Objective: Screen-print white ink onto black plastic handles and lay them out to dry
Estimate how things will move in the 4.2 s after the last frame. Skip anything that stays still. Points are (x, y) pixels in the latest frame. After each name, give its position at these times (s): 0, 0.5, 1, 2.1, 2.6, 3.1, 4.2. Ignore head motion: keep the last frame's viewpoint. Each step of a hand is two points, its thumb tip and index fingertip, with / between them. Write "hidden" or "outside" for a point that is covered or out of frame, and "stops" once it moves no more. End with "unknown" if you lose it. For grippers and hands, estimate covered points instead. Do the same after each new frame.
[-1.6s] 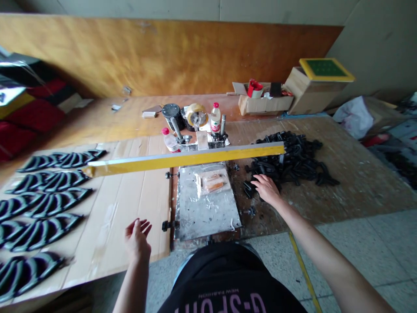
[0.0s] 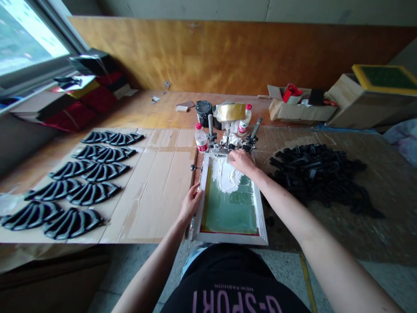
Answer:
screen-printing frame with green mesh: (231, 200) (230, 199) (231, 199) (217, 158) (236, 157) (235, 197) (230, 201)
black plastic handle: hidden hidden hidden (175, 193) (173, 203) stops
black plastic handle: hidden hidden hidden (286, 184) (239, 180) hidden hidden
small wooden squeegee: (231, 158) (229, 184) (227, 174) stops
left hand: (203, 190)/(201, 184) (203, 190)/(202, 184) (203, 189)/(201, 183) (181, 196)/(177, 204) (179, 157)/(185, 160) (193, 177)/(200, 178) (203, 193)/(201, 187)
right hand: (230, 162)/(229, 158) (235, 185)/(231, 187) (228, 177)/(226, 174) (286, 188)/(280, 186) (242, 184)/(240, 181) (254, 175)/(249, 181) (239, 156)/(240, 159)

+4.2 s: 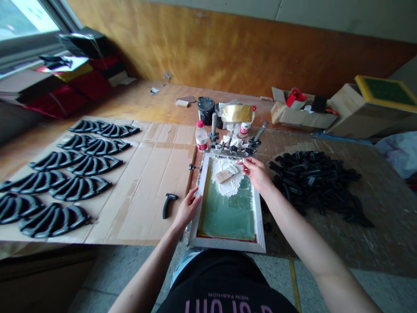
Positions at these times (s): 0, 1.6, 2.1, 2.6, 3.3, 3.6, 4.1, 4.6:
screen-printing frame with green mesh: (228, 203) (229, 196) (230, 195) (230, 198) (229, 206) stops
white wiping cloth: hidden hidden hidden (264, 152) (221, 204) (216, 201) (219, 193) (223, 196)

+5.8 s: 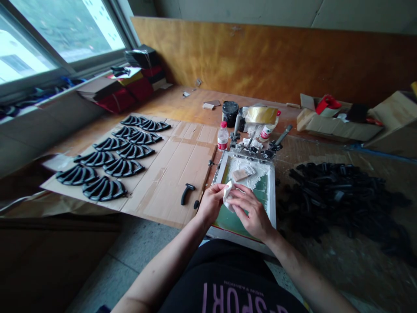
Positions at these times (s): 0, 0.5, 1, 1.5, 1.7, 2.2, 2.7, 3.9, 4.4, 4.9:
white wiping cloth: (229, 195) (228, 195) (223, 197) (231, 199) (231, 196) (230, 193) (231, 194) (264, 198) (278, 201) (275, 192)
right hand: (236, 204)/(225, 198) (234, 208)/(228, 207) (237, 201)/(233, 196) (228, 196)/(232, 186) (238, 192)/(238, 185) (235, 194)/(237, 187) (235, 195)/(236, 189) (265, 199)/(268, 194) (281, 203)/(282, 199) (281, 193)/(276, 190)

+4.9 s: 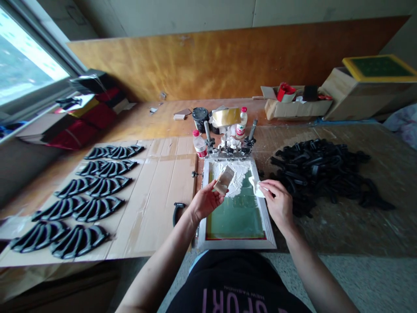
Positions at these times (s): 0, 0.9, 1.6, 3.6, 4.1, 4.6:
small wooden squeegee: (224, 181) (227, 176) (227, 176) (211, 181) stops
white wiping cloth: (257, 187) (228, 189) (230, 188) hidden (253, 189) (258, 188)
left hand: (216, 182)/(223, 185) (227, 193)/(225, 189) (227, 193)/(228, 191) unknown
right hand: (262, 187)/(257, 185) (229, 189)/(229, 191) (233, 189)/(233, 191) unknown

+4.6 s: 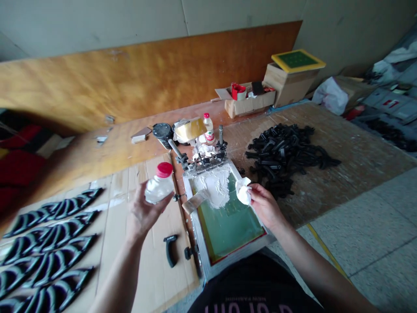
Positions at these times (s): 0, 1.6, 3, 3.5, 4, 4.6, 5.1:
small wooden squeegee: (195, 202) (195, 202) (195, 202) (195, 202) (195, 202) (188, 206) (188, 208)
white wiping cloth: (244, 191) (257, 207) (255, 206) (255, 205) (227, 203) (192, 202) (192, 206)
clear plastic bottle with red cap: hidden (223, 222) (185, 208) (164, 158) (174, 160) stops
right hand: (249, 191)/(249, 189) (265, 207)/(264, 204) (265, 201)/(261, 197) (263, 201)/(263, 199) (229, 202)/(231, 202) (191, 205)/(188, 209) (194, 206)/(189, 210)

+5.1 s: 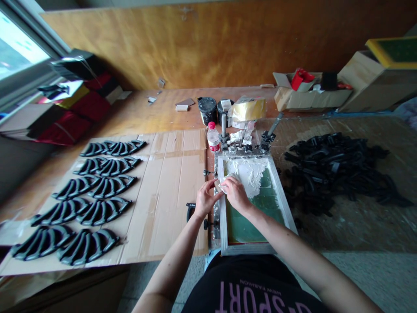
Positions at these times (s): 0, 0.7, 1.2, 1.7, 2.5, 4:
white wiping cloth: (224, 186) (231, 186) (222, 193) (231, 179) (232, 174) (236, 193)
left hand: (221, 193)/(217, 181) (223, 193)/(218, 182) (222, 194)/(219, 184) (224, 195)/(219, 184) (224, 195)/(220, 185) (238, 210)/(237, 200)
right hand: (225, 187)/(220, 188) (231, 187)/(227, 189) (225, 196)/(221, 198) (230, 179)/(224, 181) (233, 175)/(228, 176) (245, 194)/(247, 189)

